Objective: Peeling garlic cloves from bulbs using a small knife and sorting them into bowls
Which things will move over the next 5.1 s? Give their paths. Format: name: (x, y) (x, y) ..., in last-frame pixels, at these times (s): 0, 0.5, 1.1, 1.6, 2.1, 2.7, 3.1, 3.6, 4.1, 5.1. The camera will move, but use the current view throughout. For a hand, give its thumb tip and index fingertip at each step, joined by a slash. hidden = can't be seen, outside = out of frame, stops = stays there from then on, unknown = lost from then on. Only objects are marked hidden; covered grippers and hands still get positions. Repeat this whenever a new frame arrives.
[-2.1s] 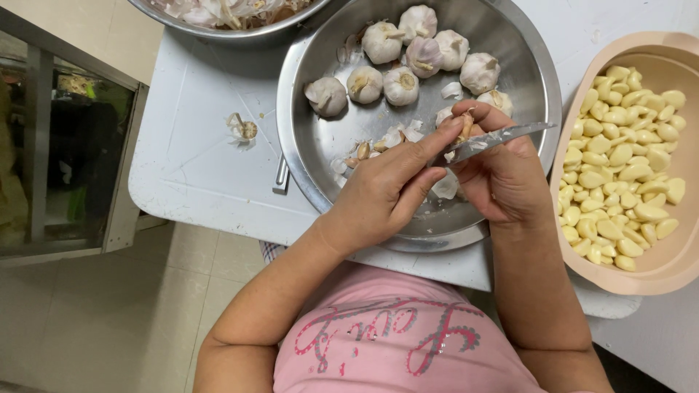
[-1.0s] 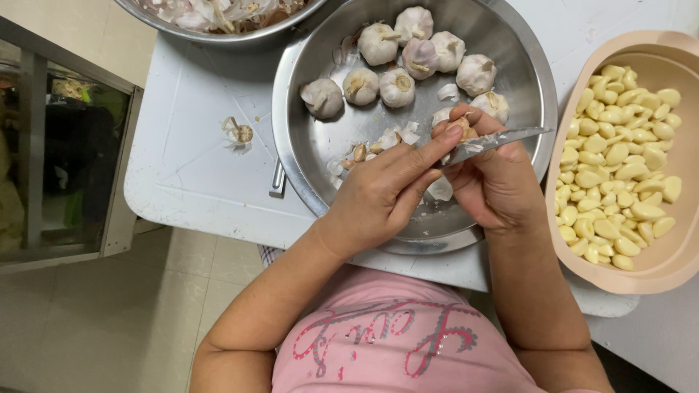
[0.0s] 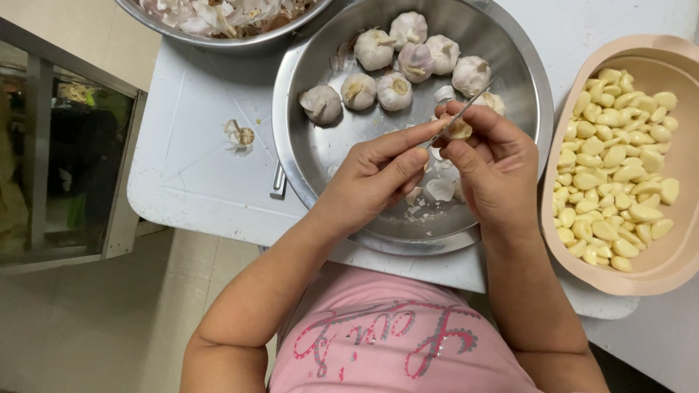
small knife: (439, 134) (430, 125) (436, 141) (445, 159) (444, 154) (447, 154) (439, 140) (447, 157) (446, 145) (462, 135)
garlic clove: (458, 129) (466, 129) (456, 132) (455, 132) (458, 130) (461, 130) (461, 130) (458, 133) (464, 130) (474, 122)
left hand: (423, 156)/(442, 122) (412, 147)/(431, 112) (418, 166)/(426, 99) (422, 180)/(441, 120) (417, 179)/(445, 128) (423, 180)/(447, 124) (420, 163)/(444, 124) (430, 177)/(450, 119) (433, 171)/(453, 116) (431, 168)/(459, 118)
right hand: (450, 148)/(458, 110) (470, 143)/(460, 110) (465, 141)/(456, 104) (460, 141)/(465, 107) (466, 144)/(467, 109) (464, 144)/(471, 112) (470, 140)/(471, 112) (459, 147)/(471, 117) (461, 145)/(475, 120) (469, 141)/(478, 110)

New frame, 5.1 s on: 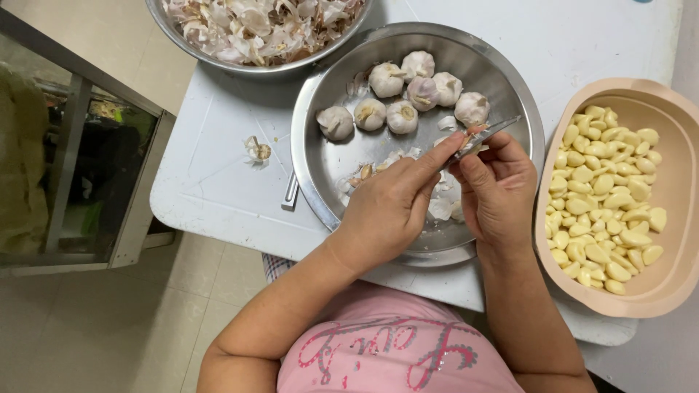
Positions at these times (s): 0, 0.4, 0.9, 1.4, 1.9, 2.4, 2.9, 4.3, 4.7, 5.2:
small knife: (461, 153) (445, 155) (447, 160) (447, 154) (442, 153) (449, 159) (467, 155) (468, 151) (459, 147) (458, 145)
left hand: (433, 181)/(458, 137) (432, 169)/(454, 133) (431, 178)/(453, 133) (431, 177)/(455, 136) (428, 169)/(448, 138) (432, 173)/(456, 140) (435, 189)/(465, 146) (440, 183)/(460, 138) (440, 169)/(465, 135) (434, 169)/(457, 138)
right hand: (467, 160)/(476, 134) (469, 154)/(475, 127) (469, 150)/(472, 123) (469, 155)/(473, 125) (468, 153)/(472, 124) (472, 152)/(474, 122) (470, 156)/(479, 127) (483, 149)/(497, 142) (482, 154)/(492, 141) (481, 155)/(482, 134)

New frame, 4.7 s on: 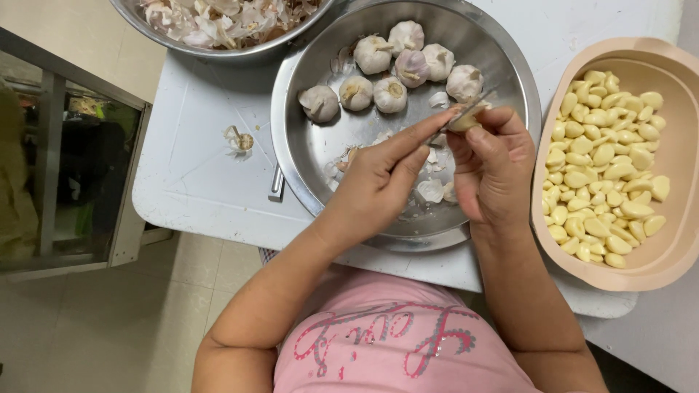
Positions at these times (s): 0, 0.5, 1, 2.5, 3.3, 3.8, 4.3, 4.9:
small knife: (446, 127) (444, 125) (440, 141) (446, 153) (434, 159) (428, 148) (423, 157) (423, 148)
garlic clove: (464, 120) (460, 124) (468, 125) (443, 136) (434, 145) (427, 147) (427, 145) (421, 148)
left hand: (426, 151)/(451, 113) (419, 152)/(443, 117) (421, 166)/(445, 117) (420, 180)/(436, 121) (409, 181)/(427, 138) (406, 170)/(423, 142) (402, 178)/(419, 134) (400, 172)/(415, 141)
right hand: (473, 132)/(483, 117) (471, 133)/(472, 110) (460, 138)/(480, 114) (435, 146)/(453, 120) (433, 158)/(440, 128) (426, 163)/(462, 95) (427, 159)/(462, 89) (422, 161)/(466, 87)

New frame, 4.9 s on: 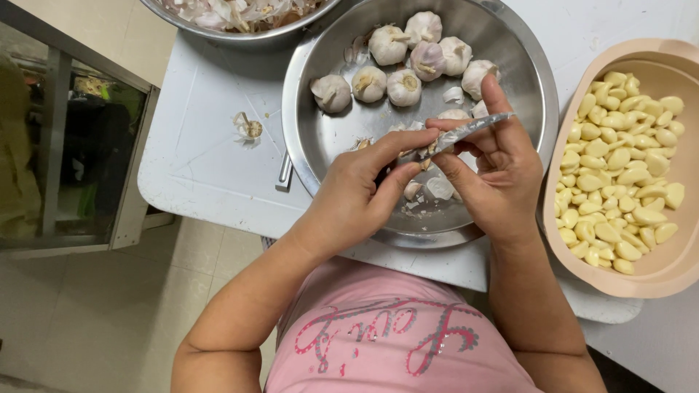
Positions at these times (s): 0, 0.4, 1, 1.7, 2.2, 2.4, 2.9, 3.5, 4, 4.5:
small knife: (441, 143) (431, 146) (422, 140) (427, 146) hidden hidden hidden (456, 143) (433, 114) (454, 151)
garlic clove: (437, 143) (442, 140) (443, 135) (464, 124) (476, 114) (475, 114) (480, 109) (474, 120) (462, 128) (466, 131)
large piece of garlic skin: hidden hidden hidden hidden (504, 105) (498, 98) (496, 102) (494, 108) (432, 82) (465, 111)
left hand: (416, 167)/(434, 135) (415, 168)/(433, 131) (407, 160)/(426, 130) (397, 170)/(421, 134) unknown
right hand: (438, 156)/(488, 82) (438, 154)/(485, 82) (446, 144)/(450, 126) (462, 133)/(463, 110) (489, 118)/(480, 94) (483, 119)/(481, 92) (488, 116)/(489, 92) (477, 129)/(474, 107) (470, 140)/(468, 108) (475, 141)/(474, 101)

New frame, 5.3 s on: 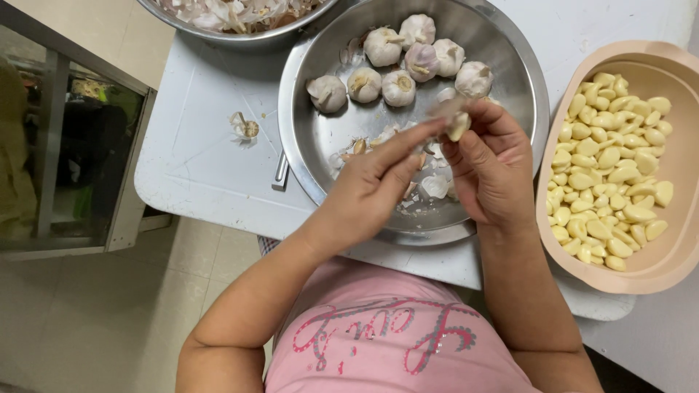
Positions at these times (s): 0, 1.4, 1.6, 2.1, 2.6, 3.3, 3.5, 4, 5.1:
small knife: (435, 133) (446, 144) (447, 142) (435, 126) (452, 147) (439, 129) (451, 143) (429, 121) (450, 138)
large piece of garlic skin: (446, 107) (450, 109) (445, 98) (447, 92) (461, 112) (464, 99) (467, 113) (459, 95) (472, 128)
left hand: (416, 161)/(439, 124) (426, 166)/(448, 121) (426, 167)/(450, 120) (419, 151)/(444, 112) (430, 173)/(451, 124) (418, 156)/(444, 109) (426, 170)/(451, 115) (405, 153)/(437, 102) (398, 173)/(439, 124)
right hand: (463, 137)/(464, 108) (470, 132)/(461, 104) (466, 136)/(468, 105) (468, 139)/(472, 108) (468, 139)/(463, 107) (470, 137)/(462, 107) (467, 141)/(469, 108) (464, 138)/(457, 116) (449, 146)/(453, 125)

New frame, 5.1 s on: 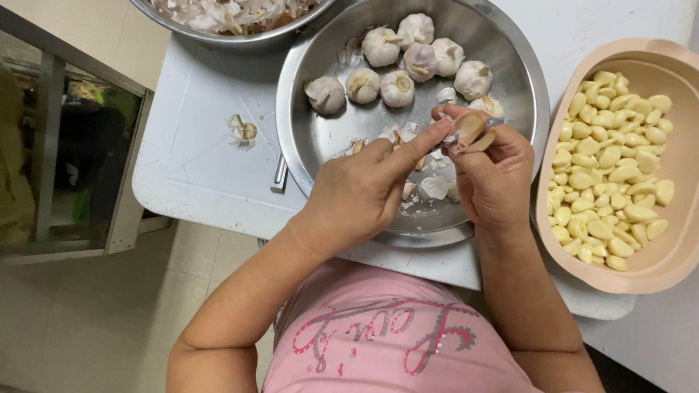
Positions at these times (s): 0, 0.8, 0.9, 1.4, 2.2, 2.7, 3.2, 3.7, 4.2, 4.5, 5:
small knife: (450, 140) (456, 143) (458, 140) (447, 132) hidden hidden (411, 101) (446, 146) (417, 121) (427, 146) (420, 127)
garlic clove: (454, 133) (452, 135) (452, 135) (450, 136) (456, 127) (457, 124) (453, 125) (448, 133) (446, 137) (439, 132) (437, 142)
left hand: (398, 175)/(439, 126) (412, 176)/(445, 132) (405, 177)/(444, 130) (409, 167)/(443, 120) outside/(252, 21) outside/(233, 6) (389, 133)/(402, 78) (414, 176)/(437, 130) (394, 155)/(418, 115) (403, 173)/(427, 126) (391, 167)/(416, 123)
right hand: (449, 148)/(453, 126) (447, 147)/(473, 88) (446, 146)/(471, 88) (441, 144)/(487, 79) (460, 146)/(471, 84) (464, 141)/(459, 101) (463, 140)/(458, 104) (457, 150)/(452, 116) (457, 152)/(453, 119) (448, 154)/(449, 117) (443, 156)/(460, 102)

